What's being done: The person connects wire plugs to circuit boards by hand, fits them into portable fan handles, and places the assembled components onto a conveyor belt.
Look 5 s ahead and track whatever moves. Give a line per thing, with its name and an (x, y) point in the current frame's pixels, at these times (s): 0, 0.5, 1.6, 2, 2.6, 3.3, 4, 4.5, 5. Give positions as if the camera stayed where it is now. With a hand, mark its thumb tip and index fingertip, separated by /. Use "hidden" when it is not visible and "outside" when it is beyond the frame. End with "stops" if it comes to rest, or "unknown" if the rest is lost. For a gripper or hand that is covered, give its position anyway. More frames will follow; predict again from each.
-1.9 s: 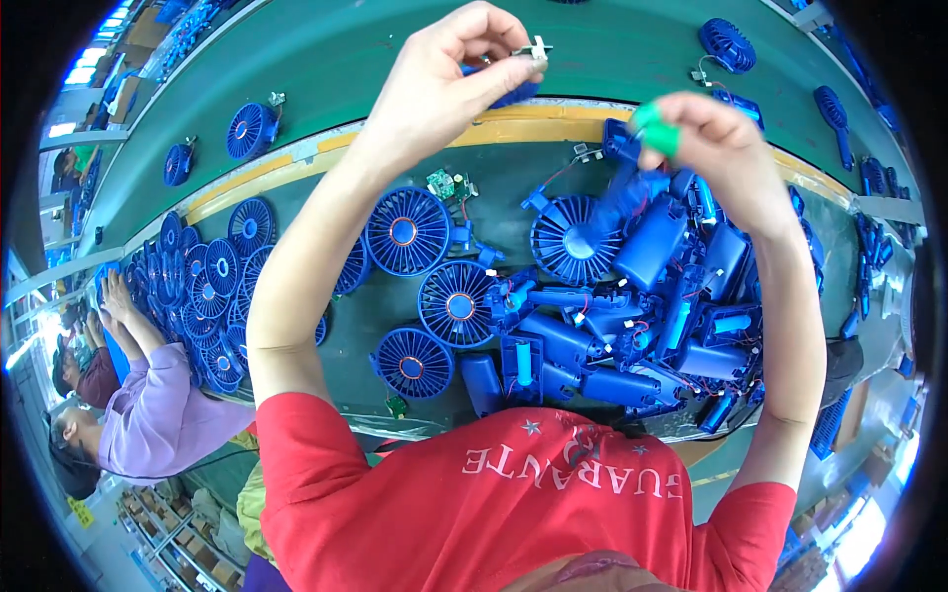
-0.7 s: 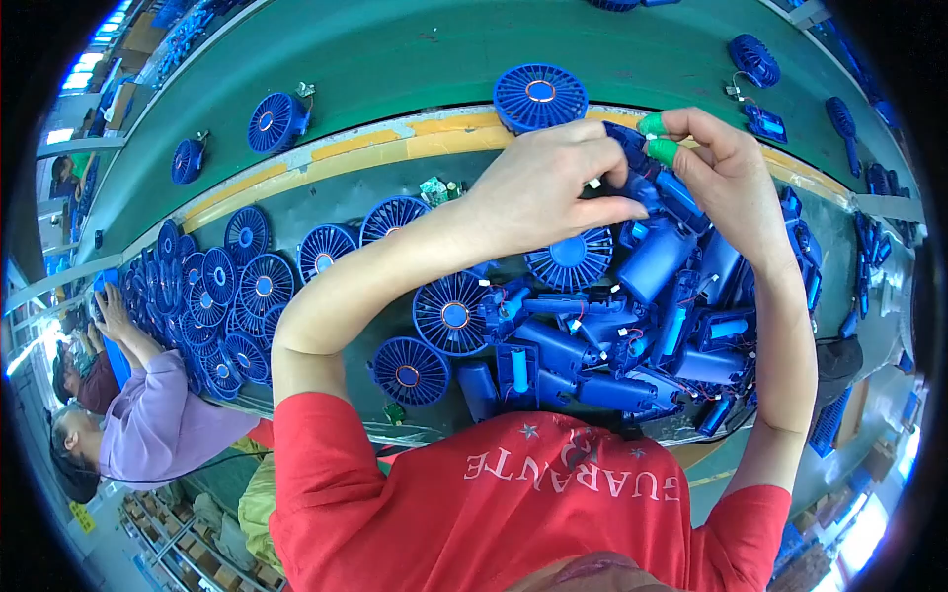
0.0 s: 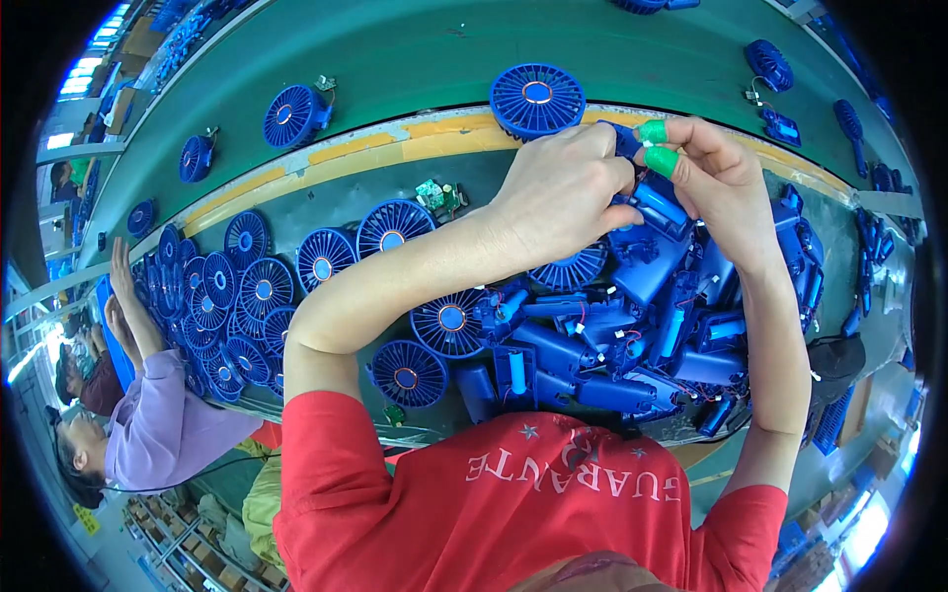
blue fan head with wired circuit board: (538, 101) (538, 95) (577, 109) (596, 105) (583, 115) (628, 118) (647, 130) (649, 125) (650, 121)
blue fan handle with battery: (659, 207) (655, 212) (670, 205) (706, 179) (721, 178) hidden hidden hidden hidden
left hand: (634, 222)/(624, 199) (627, 197)/(609, 191) (628, 209)/(610, 206) (599, 167)/(582, 172) (649, 247)/(656, 217) (679, 203)/(694, 182) (687, 225)/(707, 194) (685, 225)/(699, 191) (683, 224)/(695, 192)
right hand: (660, 160)/(645, 139) (676, 172)/(669, 143) (654, 241)/(645, 209) (691, 227)/(677, 197) (728, 206)/(711, 155) (738, 196)/(717, 192) (724, 229)/(707, 236) stops

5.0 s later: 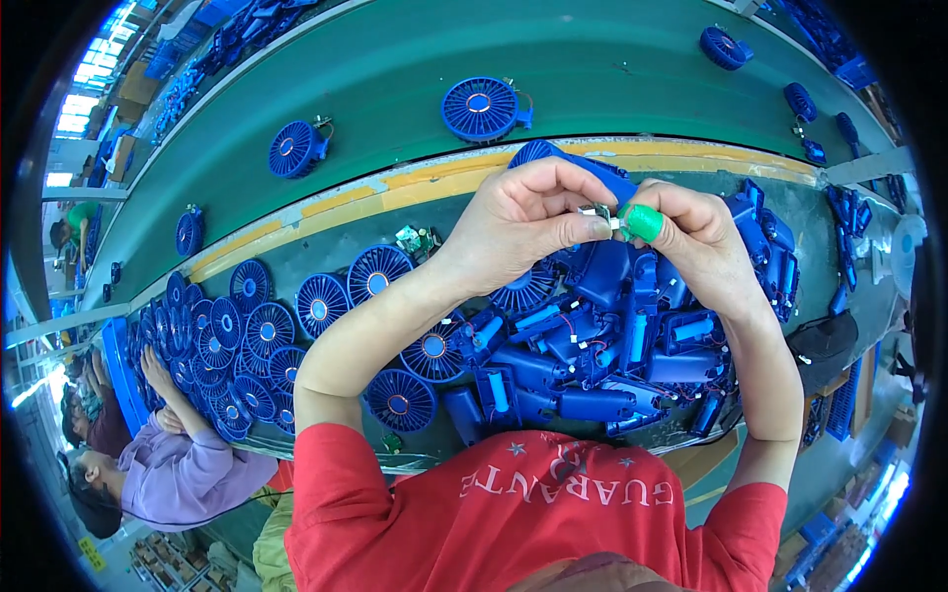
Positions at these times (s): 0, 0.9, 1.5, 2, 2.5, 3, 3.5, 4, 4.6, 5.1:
blue fan head with wired circuit board: (539, 158) (548, 156) (615, 135) stops
blue fan head with wired circuit board: (480, 110) (480, 110) (543, 93) (493, 135) (460, 138) (459, 146) (503, 147) (514, 150) (522, 152) (526, 150)
blue fan handle with battery: hidden (620, 118) (742, 116) stops
blue fan handle with battery: hidden (597, 185) (597, 185) (597, 185) (579, 179) (580, 184) (593, 184) (603, 178) stops
left hand: (597, 236)/(607, 206) (571, 118)/(570, 97) (557, 132)/(553, 81) (483, 175)/(515, 133) (540, 181)/(541, 152) (544, 199)/(552, 179) (567, 205)/(581, 183) (573, 205)/(594, 194) (594, 221)/(607, 198) (596, 220)/(609, 197)
right hand: (635, 228)/(626, 241) (653, 76)/(641, 92) (567, 188)/(572, 177) (579, 256)/(565, 222) (581, 255)/(558, 217) (614, 223)/(598, 208) (621, 210)/(607, 203) (611, 235)/(606, 224) (622, 229)/(611, 213) (622, 228)/(613, 214)

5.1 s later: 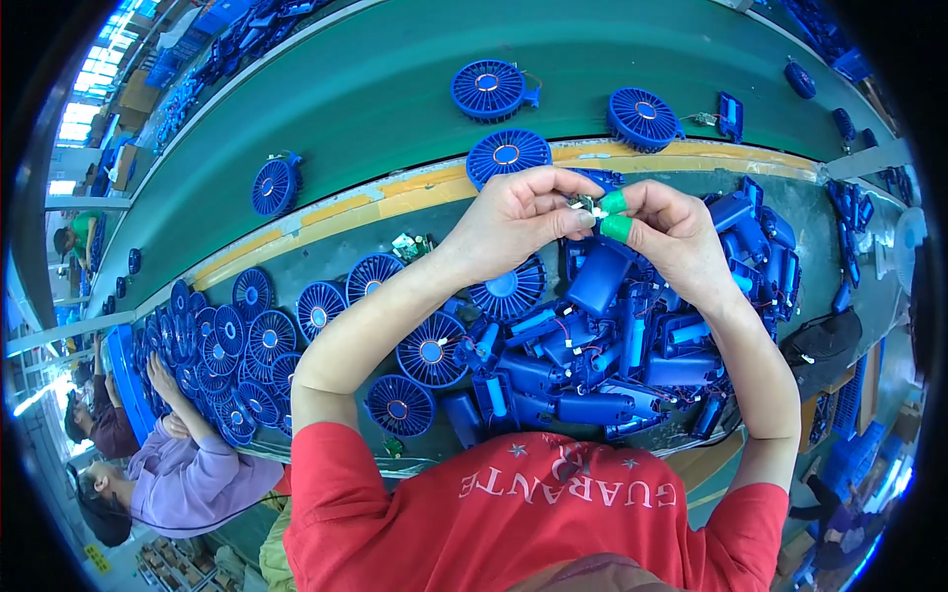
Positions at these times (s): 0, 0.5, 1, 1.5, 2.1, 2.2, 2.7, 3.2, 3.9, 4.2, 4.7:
blue fan head with wired circuit board: (508, 160) (507, 157) (509, 155) (513, 153) (520, 160) (522, 159) (536, 164) (551, 175) (571, 178) (576, 171) hidden
blue fan handle with battery: (597, 181) (596, 178) (600, 178) (602, 177) (605, 184) (609, 183) (614, 185) (635, 197) (654, 196) (658, 193) (726, 250)
left hand: (586, 225)/(600, 201) (590, 227)/(603, 201) (590, 234)/(606, 205) (592, 237)/(610, 208) (594, 241)/(609, 210) (596, 245)/(613, 213) (606, 251)/(624, 219) (627, 250)/(632, 228) (652, 254)/(654, 234) (649, 252)/(651, 226) (706, 220)/(702, 203)
right hand: (613, 233)/(604, 219) (614, 227)/(607, 215) (618, 232)/(614, 217) (619, 231)/(614, 227) (623, 233)/(616, 232) (624, 238)/(617, 237) (630, 245)/(625, 246) (663, 243)/(651, 240) (675, 247)/(661, 248) (670, 246)/(663, 251) (725, 219)/(715, 226)

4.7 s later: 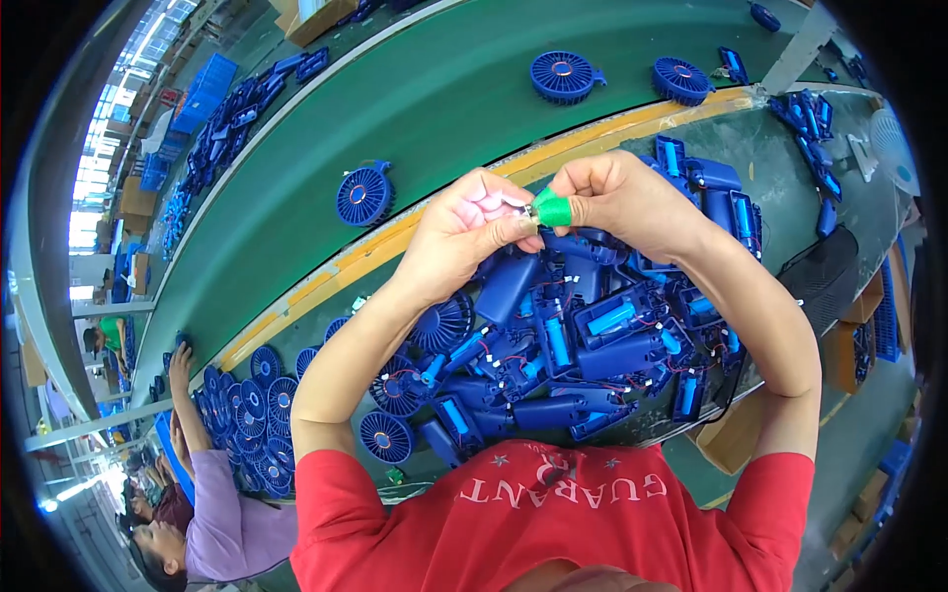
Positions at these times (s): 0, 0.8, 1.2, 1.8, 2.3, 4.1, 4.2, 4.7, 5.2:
blue fan head with wired circuit board: hidden hidden (690, 98) (827, 96) stops
blue fan head with wired circuit board: (561, 75) (561, 75) (561, 75) (550, 49) (596, 126) hidden hidden hidden (712, 148)
blue fan handle with battery: (570, 244) (735, 157) (813, 67) (858, 101) stops
blue fan handle with battery: (714, 175) (714, 175) (714, 175) (714, 175) (729, 182) hidden hidden hidden (722, 108)
left hand: (529, 227)/(528, 210) (626, 171)/(622, 161) (617, 66)/(615, 61) (596, 99)/(589, 83) (559, 132)/(552, 123) (673, 356)/(687, 307) (675, 356)/(688, 307) (673, 345)/(673, 303) (570, 102)/(565, 97)
right hand: (546, 218)/(544, 227) (644, 164)/(640, 181) (687, 63)/(681, 72) (736, 175)/(723, 149) (746, 179)/(740, 182) (708, 343)/(687, 337) (706, 342)/(685, 338) (697, 341)/(685, 348) (700, 49)/(677, 52)

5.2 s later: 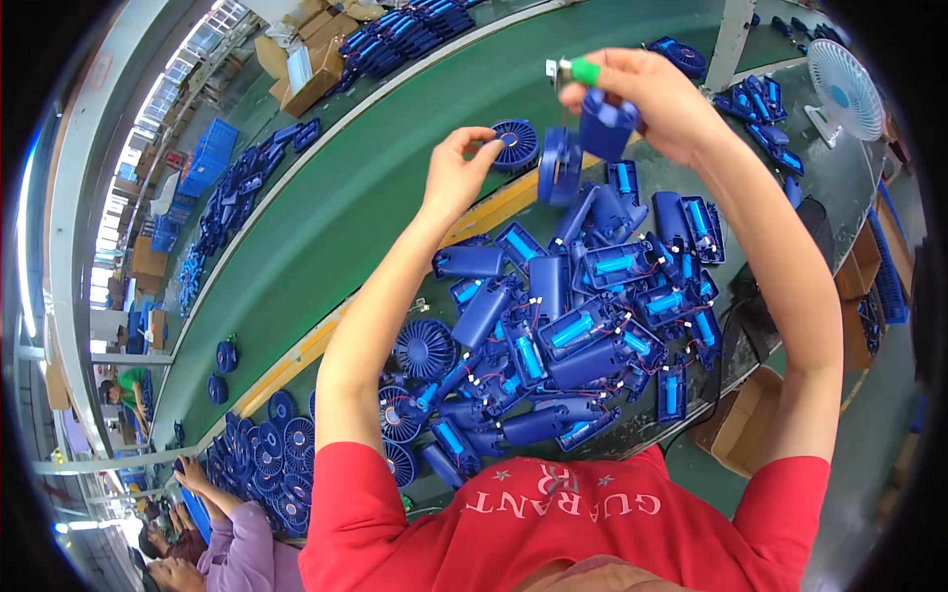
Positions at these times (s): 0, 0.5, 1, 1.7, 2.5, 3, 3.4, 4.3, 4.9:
blue fan head with wired circuit board: (558, 166) (579, 57) stops
blue fan head with wired circuit board: (512, 144) (528, 130) (440, 245) (434, 336) hidden hidden hidden hidden hidden
blue fan handle with battery: (604, 126) (559, 60) stops
left hand: (504, 153)/(502, 149) (559, 147)/(546, 122) (499, 203)/(491, 182) (505, 258)/(512, 244) (540, 291)/(532, 271) (526, 275)/(530, 246) (529, 278)/(537, 250) (532, 288)/(548, 265) (532, 294)/(544, 271)
right hand: (579, 82)/(566, 90) (637, 190)/(633, 173) (671, 248)/(670, 253) (632, 254)/(618, 247) (573, 292)/(563, 289) (567, 282)/(565, 290) (558, 276)/(558, 285) (558, 288)/(555, 300) (562, 297)/(561, 307)

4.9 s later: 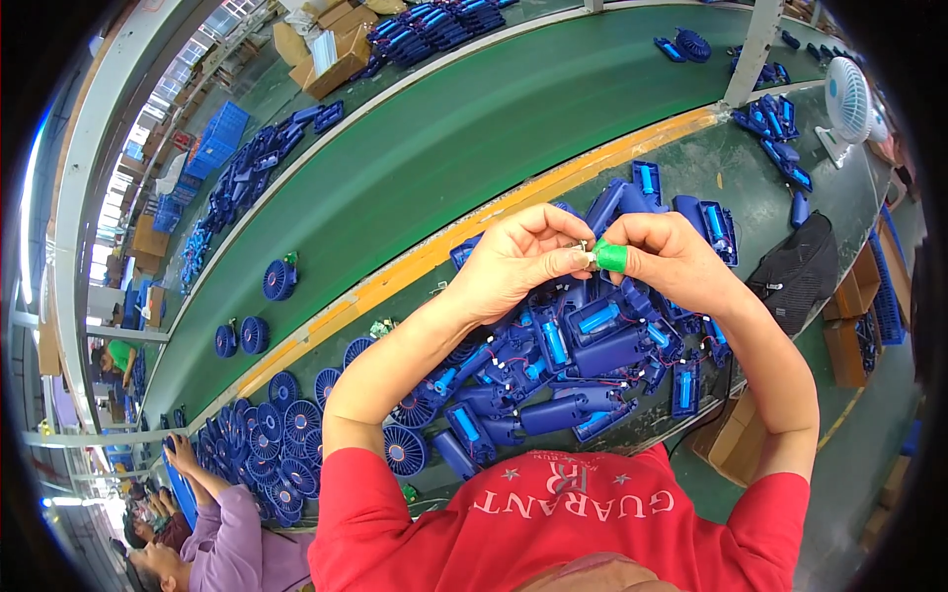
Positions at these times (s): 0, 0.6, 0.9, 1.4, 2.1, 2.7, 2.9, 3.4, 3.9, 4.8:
left hand: (583, 262)/(591, 243) (579, 270)/(586, 247) (580, 277)/(584, 250) (583, 270)/(587, 245) (582, 280)/(586, 253) (578, 291)/(583, 265) (579, 294)/(585, 266) (579, 292)/(585, 265) (570, 287)/(579, 265) (551, 208)/(551, 196)
right hand: (609, 267)/(605, 279) (604, 271)/(602, 281) (604, 274)/(603, 282) (607, 268)/(602, 276) (608, 271)/(605, 281) (607, 286)/(607, 286) (608, 289)/(609, 286) (605, 283)/(607, 282) (599, 283)/(594, 283) (576, 226)/(570, 216)

